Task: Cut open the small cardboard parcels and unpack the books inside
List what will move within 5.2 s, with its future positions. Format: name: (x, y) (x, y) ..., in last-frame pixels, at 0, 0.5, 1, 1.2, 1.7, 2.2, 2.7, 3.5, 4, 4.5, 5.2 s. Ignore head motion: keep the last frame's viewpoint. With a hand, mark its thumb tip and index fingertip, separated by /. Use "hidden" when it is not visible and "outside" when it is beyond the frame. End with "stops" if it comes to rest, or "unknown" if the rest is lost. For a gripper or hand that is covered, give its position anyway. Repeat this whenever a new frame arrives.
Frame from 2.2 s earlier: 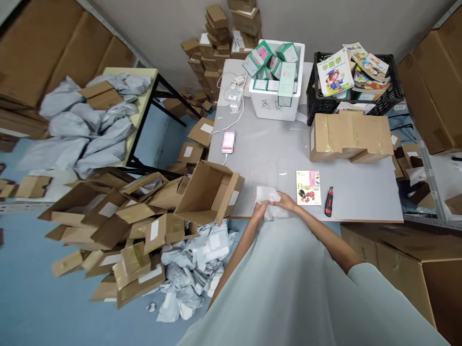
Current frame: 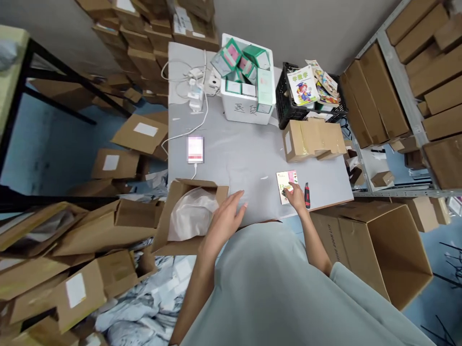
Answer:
cream and pink book titled Beautiful: (288, 186) (283, 187) (275, 192) (270, 193) (265, 186) (276, 185) (273, 205) (268, 197) (271, 195) (277, 206) (289, 198)
left hand: (245, 205)/(244, 192) (282, 198)/(276, 195) (282, 193)/(276, 195) (276, 193)/(269, 195) (266, 194)/(261, 194) (288, 212)/(289, 209) (271, 211)/(269, 206) (276, 206)/(267, 195) (274, 209)/(268, 200) (273, 209)/(274, 207) (289, 208)/(282, 199)
right hand: (285, 188)/(287, 182) (289, 189)/(294, 184) (285, 189)/(285, 187) (282, 193)/(280, 193) (288, 190)/(282, 184) (280, 198)/(276, 194) (292, 200)/(285, 198) (282, 209)/(276, 205) (293, 206)/(286, 199) (297, 200)/(295, 197) (290, 196)/(279, 204)

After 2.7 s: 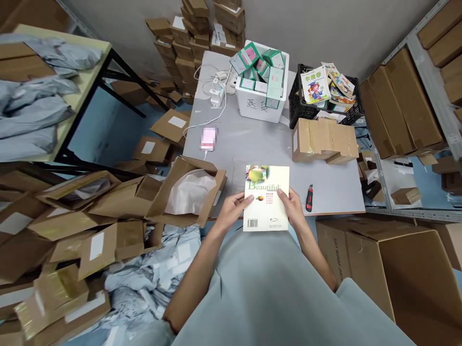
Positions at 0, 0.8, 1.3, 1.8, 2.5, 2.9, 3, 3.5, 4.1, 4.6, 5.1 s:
cream and pink book titled Beautiful: (266, 198) (263, 190) (266, 187) (271, 199) (285, 194) (270, 194) (264, 189) (259, 184) stops
left hand: (254, 196)/(258, 195) (262, 194)/(257, 183) (257, 195)/(256, 188) (256, 194)/(258, 194) (271, 196)/(270, 189) (256, 184)/(255, 184) (251, 181)/(251, 181) (245, 177)/(245, 178) (261, 182)/(259, 176) (248, 188)/(247, 180) (245, 186)/(245, 192)
right hand: (278, 189)/(275, 189) (270, 200)/(266, 196) (279, 196)/(276, 191) (285, 191)/(284, 189) (279, 186)/(269, 196) (281, 186)/(270, 194) (282, 186)/(271, 193) (273, 188)/(271, 187) (267, 193)/(264, 188) (278, 189)/(275, 181) (278, 187)/(278, 190)

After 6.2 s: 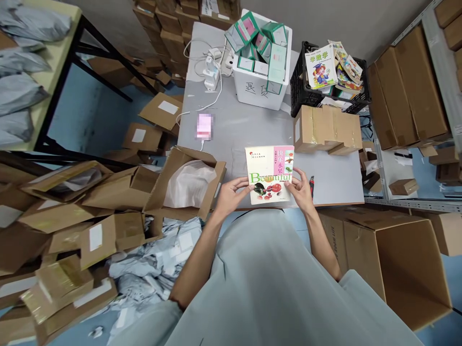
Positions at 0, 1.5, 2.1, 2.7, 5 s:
white foam wrapping sheet: (189, 185) (189, 185) (189, 185) (189, 185) outside
cream and pink book titled Beautiful: (269, 174) (288, 181) (288, 175) (324, 115) hidden
open cardboard box: (186, 185) (186, 185) (186, 185) (186, 185) (94, 236)
left hand: (255, 186)/(252, 180) (289, 191)/(291, 181) (303, 171)/(293, 168) (353, 113)/(347, 98) unknown

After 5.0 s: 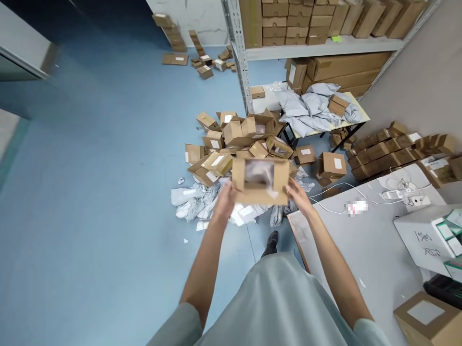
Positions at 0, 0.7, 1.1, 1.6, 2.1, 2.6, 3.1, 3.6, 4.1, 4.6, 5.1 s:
open cardboard box: (261, 180) (285, 177) stops
small taped cardboard parcel: outside outside outside outside outside outside outside (375, 316) (370, 289) stops
right hand: (287, 187)/(287, 179) (333, 254)/(329, 255) (373, 344)/(366, 338) outside outside outside unknown

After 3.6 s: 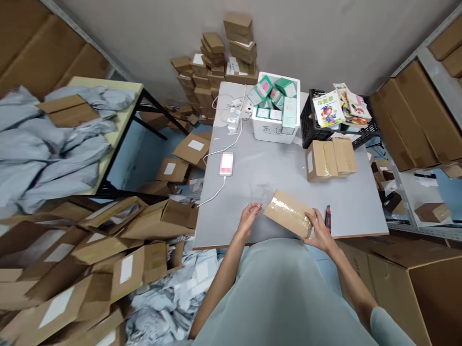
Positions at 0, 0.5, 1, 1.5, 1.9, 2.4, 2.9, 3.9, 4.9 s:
small taped cardboard parcel: (289, 213) (273, 207) (273, 206) (276, 205) (278, 199) (278, 195) (279, 193) (279, 205) (278, 205)
left hand: (261, 204)/(260, 205) (258, 205)/(251, 199) (267, 204)/(255, 194) (269, 204)/(256, 196) (257, 204)/(259, 203) (263, 200)/(259, 197) (263, 202)/(261, 203) (254, 212)/(256, 210) unknown
right hand: (303, 238)/(305, 213) (290, 221)/(291, 200) (324, 216)/(332, 212) (318, 214)/(321, 207) (299, 207)/(293, 206) (298, 192)/(294, 195) (297, 199)/(293, 198) (306, 209)/(300, 207) (299, 220)/(294, 212)

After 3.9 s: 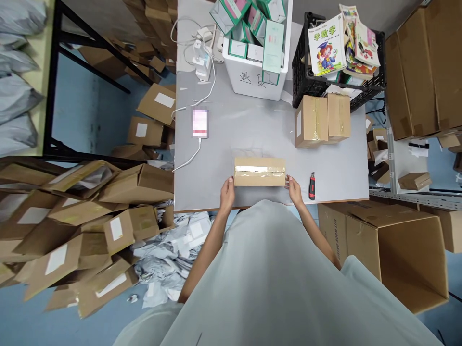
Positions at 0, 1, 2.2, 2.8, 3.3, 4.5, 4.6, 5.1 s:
small taped cardboard parcel: (260, 172) (259, 172) (260, 170) (261, 175) (265, 175) (274, 174) (264, 172) (254, 173)
right hand: (289, 177)/(283, 175) (281, 187)/(277, 179) (275, 180)/(281, 168) (280, 173)/(280, 175) (287, 173)/(284, 172) (290, 182)/(289, 181) (277, 189)/(280, 182) (255, 201)/(253, 184)

